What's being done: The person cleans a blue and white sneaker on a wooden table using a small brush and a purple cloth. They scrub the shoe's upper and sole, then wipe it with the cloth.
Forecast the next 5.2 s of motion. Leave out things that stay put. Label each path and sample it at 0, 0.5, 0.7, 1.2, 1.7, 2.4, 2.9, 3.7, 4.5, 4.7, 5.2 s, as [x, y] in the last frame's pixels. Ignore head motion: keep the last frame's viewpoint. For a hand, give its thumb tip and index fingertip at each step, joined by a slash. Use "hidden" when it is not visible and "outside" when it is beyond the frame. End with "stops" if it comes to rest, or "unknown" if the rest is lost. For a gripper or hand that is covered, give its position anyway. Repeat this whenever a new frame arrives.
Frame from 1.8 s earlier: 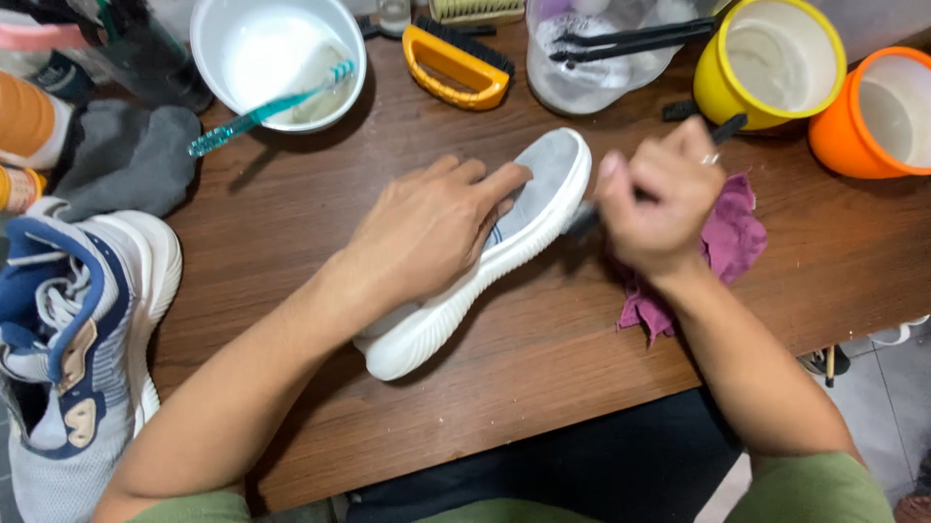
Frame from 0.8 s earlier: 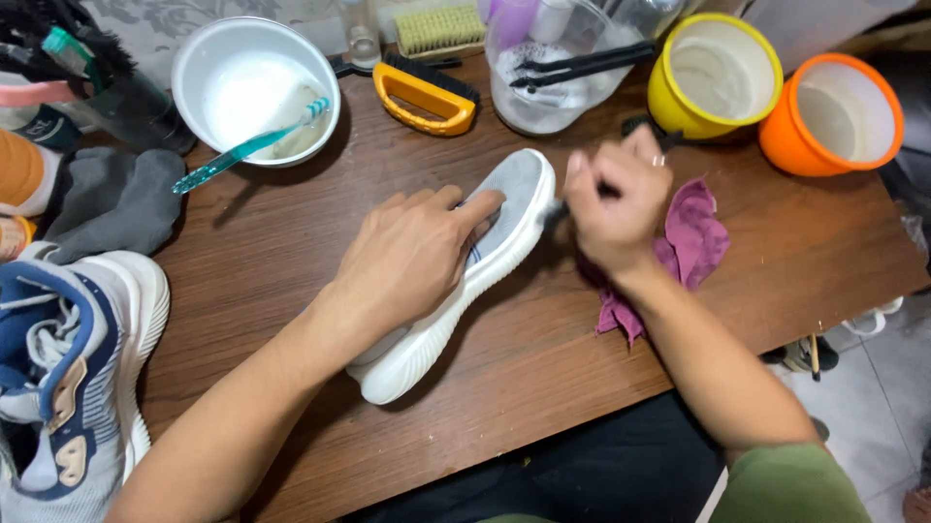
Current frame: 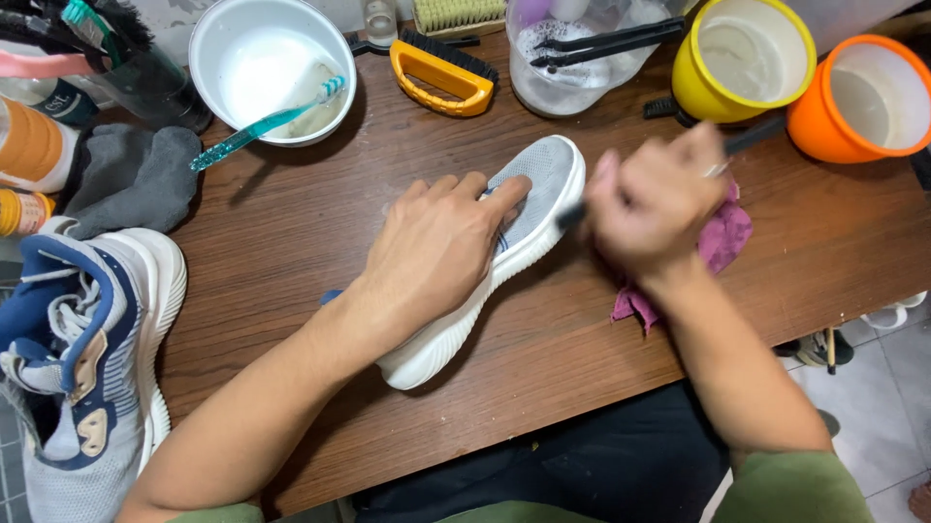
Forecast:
grey, blue and white sneaker: [477, 264] [479, 269] [478, 266] [481, 266] [483, 267] [481, 268] [483, 263] [488, 256] [474, 204] stops
small black cleaning brush: [669, 171] [683, 179] [605, 230] [651, 226] [688, 199] [667, 213] [731, 133] [642, 164] [565, 234] [582, 208] [584, 211]
left hand: [501, 216]/[511, 201] [489, 218]/[515, 199] [500, 221]/[512, 205] [485, 219]/[511, 203] [479, 217]/[518, 193] [492, 208]/[526, 181] [496, 206]/[526, 179] [485, 204]/[517, 166] [508, 159]/[509, 141] [515, 162]/[514, 143] [518, 170]/[517, 146]
right hand: [606, 162]/[620, 206] [616, 172]/[622, 221] [558, 212]/[581, 258] [609, 196]/[618, 247] [632, 178]/[630, 234] [625, 181]/[636, 233] [657, 115]/[663, 173] [614, 123]/[629, 181] [516, 237]/[519, 219] [542, 201]/[540, 198] [529, 215]/[534, 204]

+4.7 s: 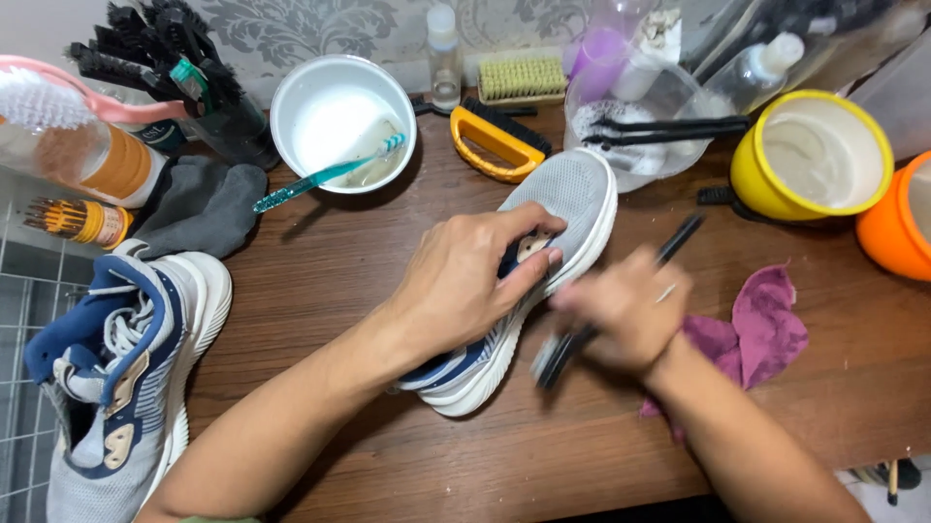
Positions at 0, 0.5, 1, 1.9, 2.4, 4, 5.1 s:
grey, blue and white sneaker: [512, 283] [514, 284] [528, 290] [545, 304] [521, 321] [499, 312] [525, 317]
small black cleaning brush: [617, 302] [619, 308] [600, 339] [633, 384] [686, 348] hidden [665, 311]
left hand: [553, 251]/[555, 230] [555, 258]/[557, 233] [567, 271]/[570, 246] [560, 338]/[599, 271] [530, 342]/[591, 271] [527, 304]/[554, 243] [556, 301]/[572, 245]
right hand: [576, 288]/[575, 284] [560, 303]/[567, 291] [534, 329]/[539, 317] [600, 355]/[615, 413] [636, 334]/[638, 333] unknown

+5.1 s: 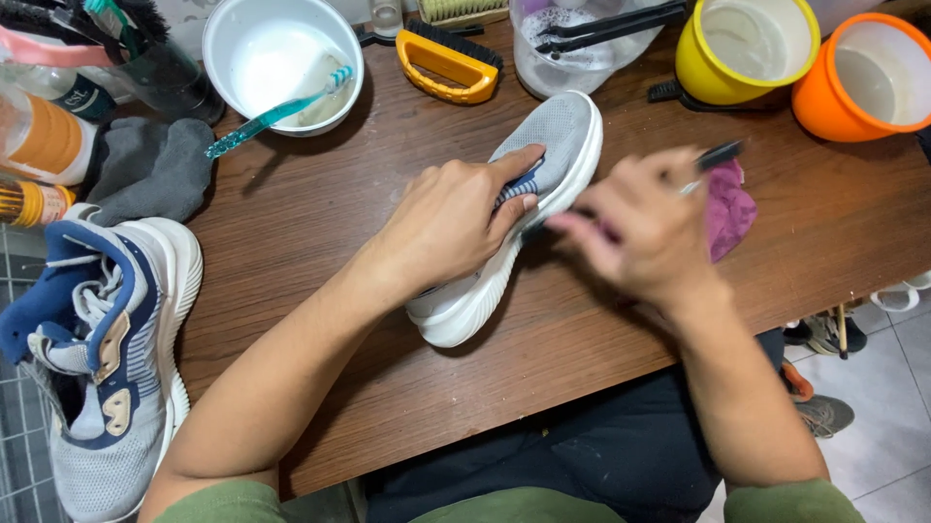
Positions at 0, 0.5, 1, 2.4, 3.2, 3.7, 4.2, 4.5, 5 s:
small black cleaning brush: [631, 192] [607, 208] [650, 184] [642, 199] [632, 208] [615, 223] [589, 245] [613, 213] [588, 228]
left hand: [530, 199]/[538, 146] [526, 186]/[532, 155] [532, 190]/[533, 143] [532, 193]/[537, 140] [517, 181]/[522, 132] stops
right hand: [553, 211]/[592, 206] [552, 211]/[578, 213] [565, 203]/[601, 201] [570, 202]/[605, 208] [566, 207]/[597, 217] [561, 221]/[587, 232] [545, 253]/[564, 261] [547, 217]/[570, 230] [542, 225]/[559, 241]

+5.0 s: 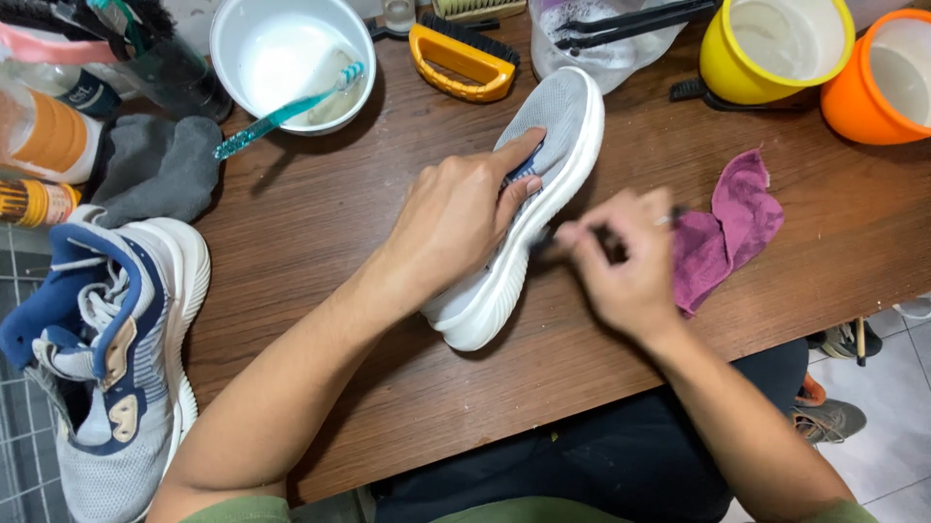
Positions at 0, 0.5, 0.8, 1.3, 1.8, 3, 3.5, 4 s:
small black cleaning brush: [608, 232] [577, 257] [567, 256] [581, 215] [611, 183] [657, 201] [646, 214] [671, 179]
right hand: [560, 230]/[578, 245] [551, 243]/[558, 261] [517, 271]/[545, 264] [530, 233]/[557, 227] [544, 216]/[577, 209] [599, 199]/[616, 220] [620, 194]/[620, 217] [604, 185]/[627, 201]

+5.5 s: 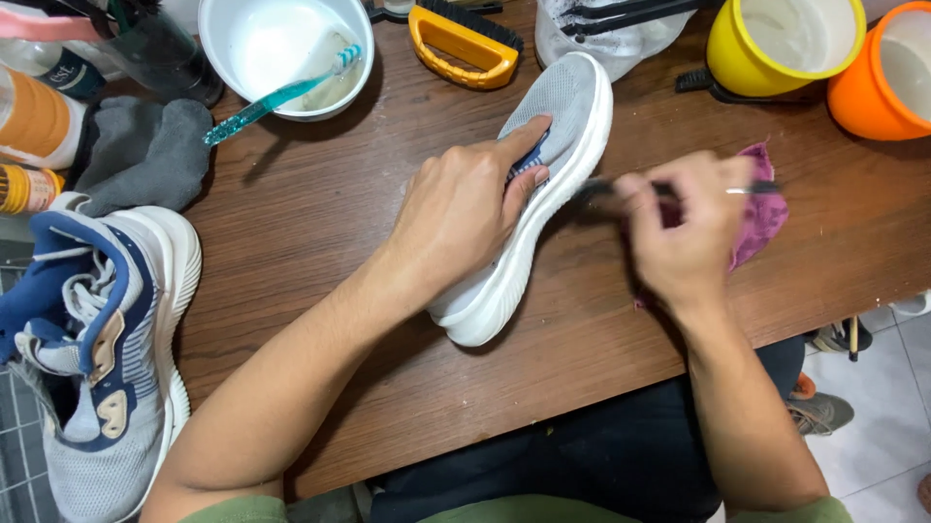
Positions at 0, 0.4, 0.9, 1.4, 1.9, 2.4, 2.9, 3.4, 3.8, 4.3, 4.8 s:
grey, blue and white sneaker: [521, 202] [524, 204] [521, 205] [521, 206] [524, 204] [532, 209] [521, 206] [564, 217] [646, 273] [687, 284] [651, 303]
small black cleaning brush: [678, 189] [680, 187] [571, 279] [688, 187] [567, 262] [777, 152] [749, 299] [555, 392] [667, 388] [733, 434] outside
purple cloth: [742, 222] [742, 222] [742, 222] [742, 222] [742, 222] [742, 222] [709, 251] [522, 405] outside hidden outside
left hand: [539, 175]/[540, 120] [545, 176]/[544, 118] [539, 174]/[542, 118] [544, 173]/[542, 115] [541, 177]/[544, 121] [550, 178]/[546, 115] [537, 171]/[511, 152] [569, 207]/[537, 213] [643, 326]/[633, 269] [656, 368]/[670, 321] [593, 317]/[618, 286]
right hand: [619, 189]/[629, 211] [612, 185]/[634, 206] [553, 258]/[560, 276] [614, 184]/[638, 199] [519, 278]/[542, 271] [716, 137]/[734, 156] [710, 273]/[739, 238] [544, 346]/[548, 312] [743, 305]/[746, 285] [776, 392]/[867, 263] outside/[898, 206]

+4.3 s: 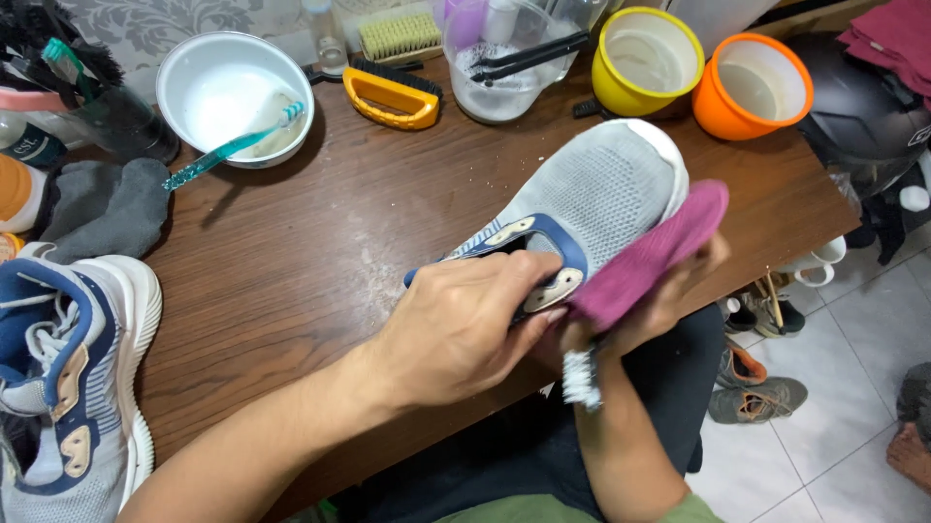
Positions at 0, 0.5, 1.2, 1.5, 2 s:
grey, blue and white sneaker: [560, 240] [539, 260] [448, 205] [432, 199] [439, 206]
small black cleaning brush: [608, 346] [791, 216] [511, 314] [563, 351] [527, 370]
purple cloth: [649, 261] [688, 173] [436, 246] [452, 309] [417, 329]
left hand: [550, 309]/[553, 270] [499, 278]/[513, 250] [454, 179]/[437, 165] [433, 162]/[417, 148] [447, 175]/[440, 153]
right hand: [619, 298]/[676, 206] [732, 126]/[709, 171] [484, 272]/[475, 216] [512, 289]/[484, 275] [480, 337]/[446, 318]

